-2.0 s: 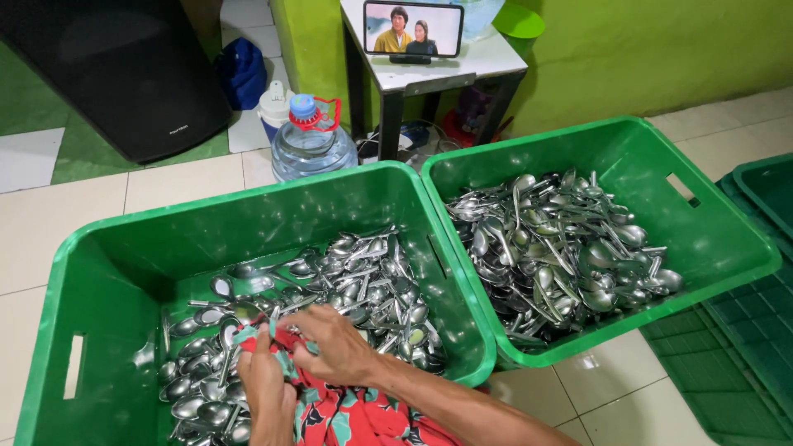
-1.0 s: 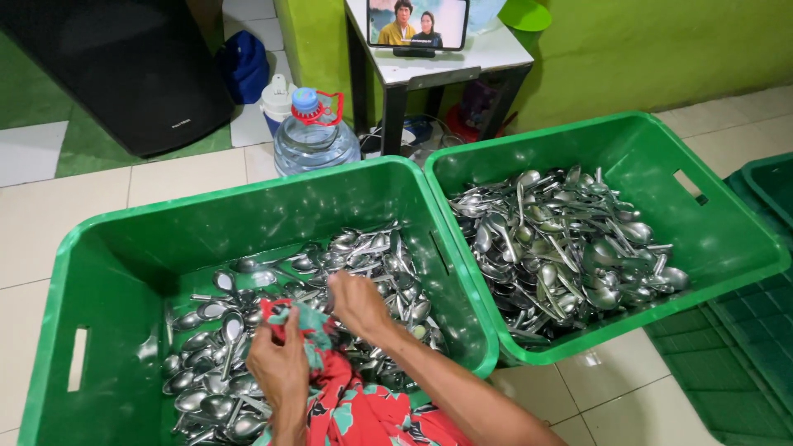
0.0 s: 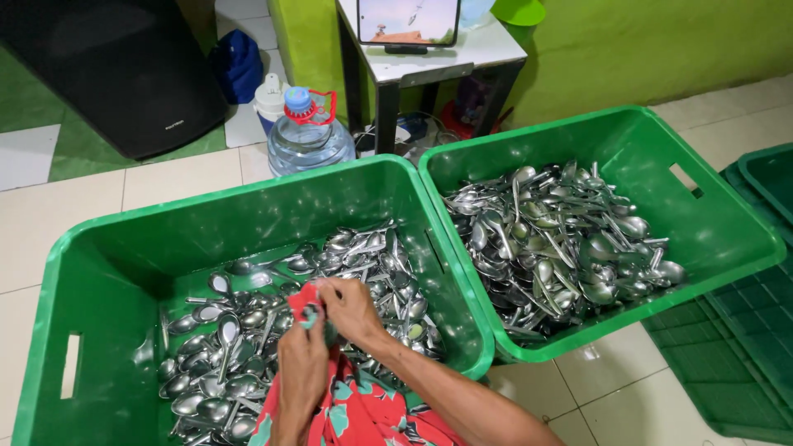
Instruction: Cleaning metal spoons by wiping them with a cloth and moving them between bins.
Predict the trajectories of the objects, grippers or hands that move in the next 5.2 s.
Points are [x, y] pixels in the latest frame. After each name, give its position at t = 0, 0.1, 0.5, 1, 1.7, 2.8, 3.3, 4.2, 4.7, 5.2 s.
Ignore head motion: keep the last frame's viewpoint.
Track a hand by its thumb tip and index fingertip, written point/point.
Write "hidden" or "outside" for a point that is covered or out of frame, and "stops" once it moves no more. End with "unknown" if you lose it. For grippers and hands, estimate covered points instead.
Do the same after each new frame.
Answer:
red and teal floral cloth: [353, 403] [356, 406] [355, 410] [335, 389] [354, 409] [348, 403] [340, 382] [349, 403] [349, 410] [343, 415]
metal spoon: [312, 301] [300, 301] [319, 290] [282, 285] [334, 308] hidden hidden hidden hidden hidden
large metal spoon: hidden hidden hidden hidden hidden hidden hidden hidden [316, 252] [292, 325]
left hand: [318, 320]/[330, 336] [328, 323]/[327, 297] [325, 334]/[313, 300] [268, 312]/[294, 316] [315, 331]/[318, 332] [271, 323]/[284, 335] [269, 317]/[284, 330] [277, 316]/[288, 331] [265, 321]/[280, 334] [248, 317]/[265, 333]
right hand: [324, 289]/[317, 283] [333, 278]/[331, 299] [347, 264]/[342, 281] [316, 295]/[319, 302] [349, 272]/[341, 278] [320, 317]/[322, 315] [322, 306]/[327, 307] [393, 241]/[401, 252] [358, 255]/[363, 259] [346, 334]/[333, 339]

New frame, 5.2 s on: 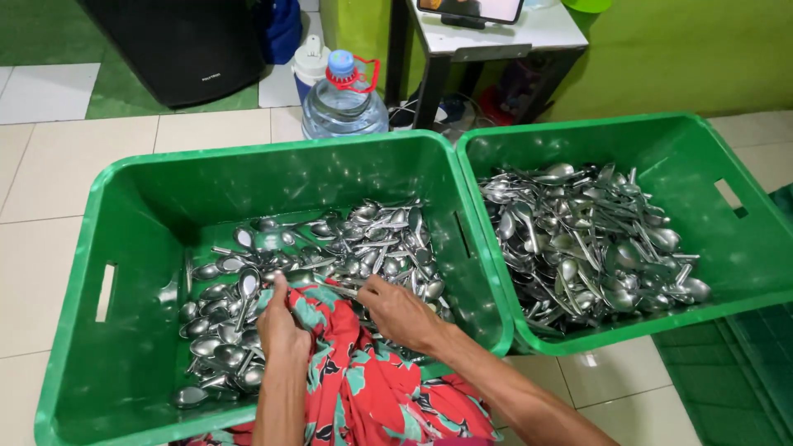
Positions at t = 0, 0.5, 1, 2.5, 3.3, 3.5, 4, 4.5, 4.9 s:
large metal spoon: [325, 285] [332, 258] [339, 295] [329, 281] [334, 288] [327, 283] [334, 274] [324, 273] [322, 273]
left hand: [280, 270]/[293, 289] [274, 264]/[289, 282] [295, 276]/[304, 301] [283, 272]/[305, 306] [283, 269]/[319, 262] [293, 270]/[326, 258] [306, 273]/[322, 276] [266, 287]/[288, 277] [275, 278]/[295, 283]
right hand: [376, 302]/[363, 304] [370, 274]/[370, 277] [372, 286]/[382, 291] [366, 290]/[373, 311] [368, 296]/[382, 313] [362, 290]/[374, 309] [368, 284]/[373, 308] [360, 292]/[362, 301] [358, 293]/[365, 306]

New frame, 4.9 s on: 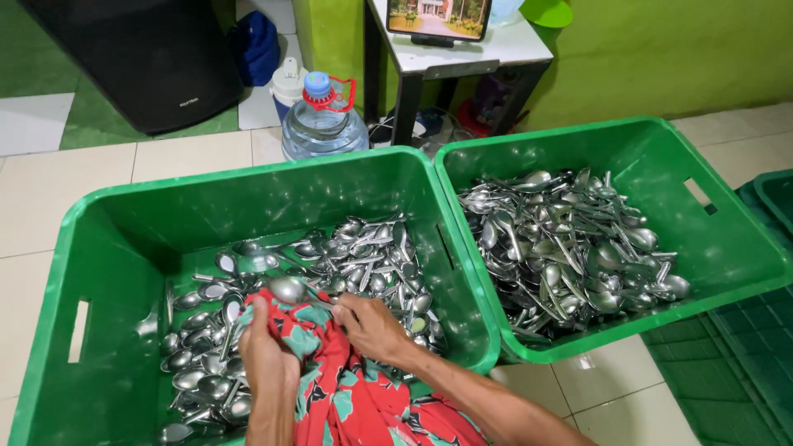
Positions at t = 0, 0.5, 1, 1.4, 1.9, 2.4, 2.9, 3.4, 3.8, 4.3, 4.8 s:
red and teal floral cloth: [347, 387] [348, 394] [350, 402] [346, 402] [358, 401] [354, 395] [348, 398] [348, 391] [351, 398] [347, 393] [360, 396]
large metal spoon: [301, 294] [301, 280] [299, 284] [281, 277] [338, 274] [353, 213] [305, 309] [325, 270] [310, 300] [329, 322] [312, 296]
left hand: [253, 302]/[274, 305] [270, 298]/[276, 294] [299, 294]/[314, 301] [286, 294]/[296, 308] [337, 300]/[335, 324] [300, 290]/[317, 310] [259, 294]/[274, 286] [272, 298]/[301, 295] [297, 292]/[309, 292] [283, 290]/[302, 293] [316, 299]/[324, 307]
right hand: [338, 311]/[346, 323] [338, 313]/[327, 296] [340, 310]/[330, 281] [328, 328]/[332, 340] [338, 249]/[340, 268] [365, 250]/[371, 240] [328, 327]/[337, 318] [349, 297]/[349, 303] [338, 321]/[337, 330] [355, 337]/[358, 348] [357, 321]/[344, 324]

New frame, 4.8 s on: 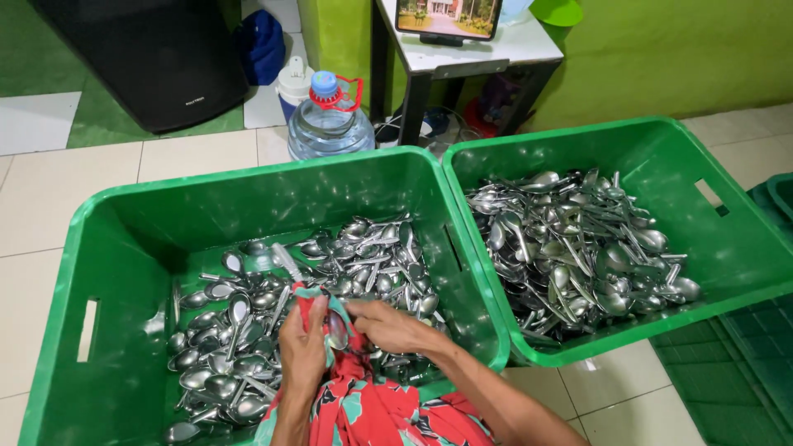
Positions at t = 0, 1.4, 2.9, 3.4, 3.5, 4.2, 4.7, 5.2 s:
red and teal floral cloth: [365, 403] [331, 354] [332, 374] [338, 372] [342, 378] [330, 382] [343, 384] [365, 403]
large metal spoon: [317, 301] [360, 228] [310, 281] [320, 271] [324, 269] [297, 288] [311, 268] [347, 300]
left hand: [321, 304]/[329, 312] [259, 268]/[284, 272] [256, 292]/[278, 287] [285, 292]/[289, 323] [286, 295]/[288, 334] [247, 278]/[264, 291] [300, 286]/[308, 304] [347, 299]/[342, 319]
right hand: [363, 326]/[350, 329] [385, 250]/[379, 261] [343, 299]/[335, 291] [352, 285]/[350, 295] [354, 283]/[350, 294] [340, 295]/[335, 293] [330, 305]/[336, 308] [359, 271]/[352, 281]

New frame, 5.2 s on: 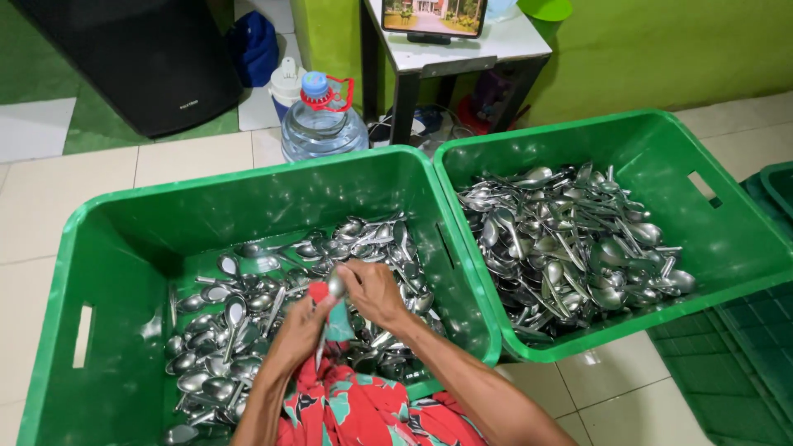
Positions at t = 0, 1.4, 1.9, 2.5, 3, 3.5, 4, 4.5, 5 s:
red and teal floral cloth: [353, 403] [317, 367] [326, 380] [327, 387] [322, 387] [320, 382] [325, 370] [323, 380] [320, 388]
large metal spoon: [332, 301] [476, 187] hidden hidden hidden hidden hidden hidden hidden
metal spoon: hidden hidden hidden hidden hidden hidden hidden [280, 271] [287, 291]
left hand: [333, 300]/[328, 320] [239, 292]/[254, 309] [247, 285]/[247, 295] [248, 291]/[257, 299] [239, 293]/[247, 295] [241, 291]/[248, 292] [251, 287]/[266, 283] [268, 277]/[267, 272] [264, 271]/[266, 286]
right hand: [342, 271]/[336, 282] [424, 231]/[406, 229] unknown

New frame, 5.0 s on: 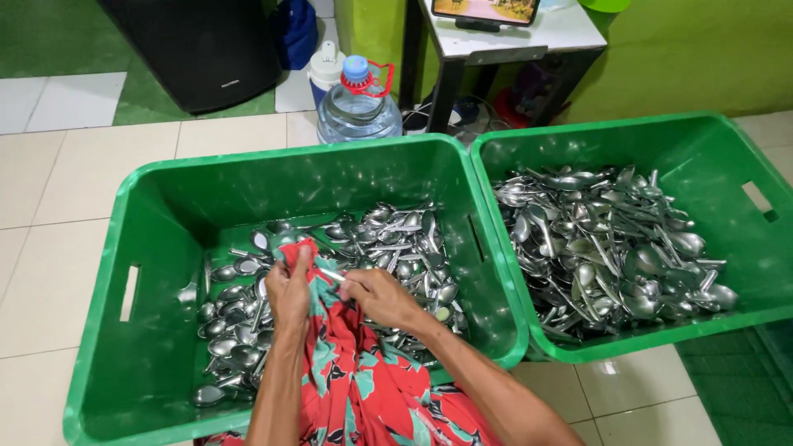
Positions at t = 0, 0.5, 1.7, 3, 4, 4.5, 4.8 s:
red and teal floral cloth: [349, 369] [355, 371] [349, 355] [349, 355] [368, 379] stops
metal spoon: [325, 271] [330, 272] [342, 278] [343, 280] [357, 259] [387, 258] [399, 249]
left hand: [304, 251]/[304, 265] [308, 249]/[323, 258] [300, 263]/[306, 264] [299, 270]/[300, 277] [370, 290]/[365, 313] [373, 305]/[357, 323] [359, 287]/[351, 315]
right hand: [348, 286]/[345, 301] [347, 281]/[342, 299] [367, 285]/[353, 256] [357, 272]/[367, 284] [364, 260]/[356, 256] [399, 237]/[393, 234] [408, 229]/[401, 229]

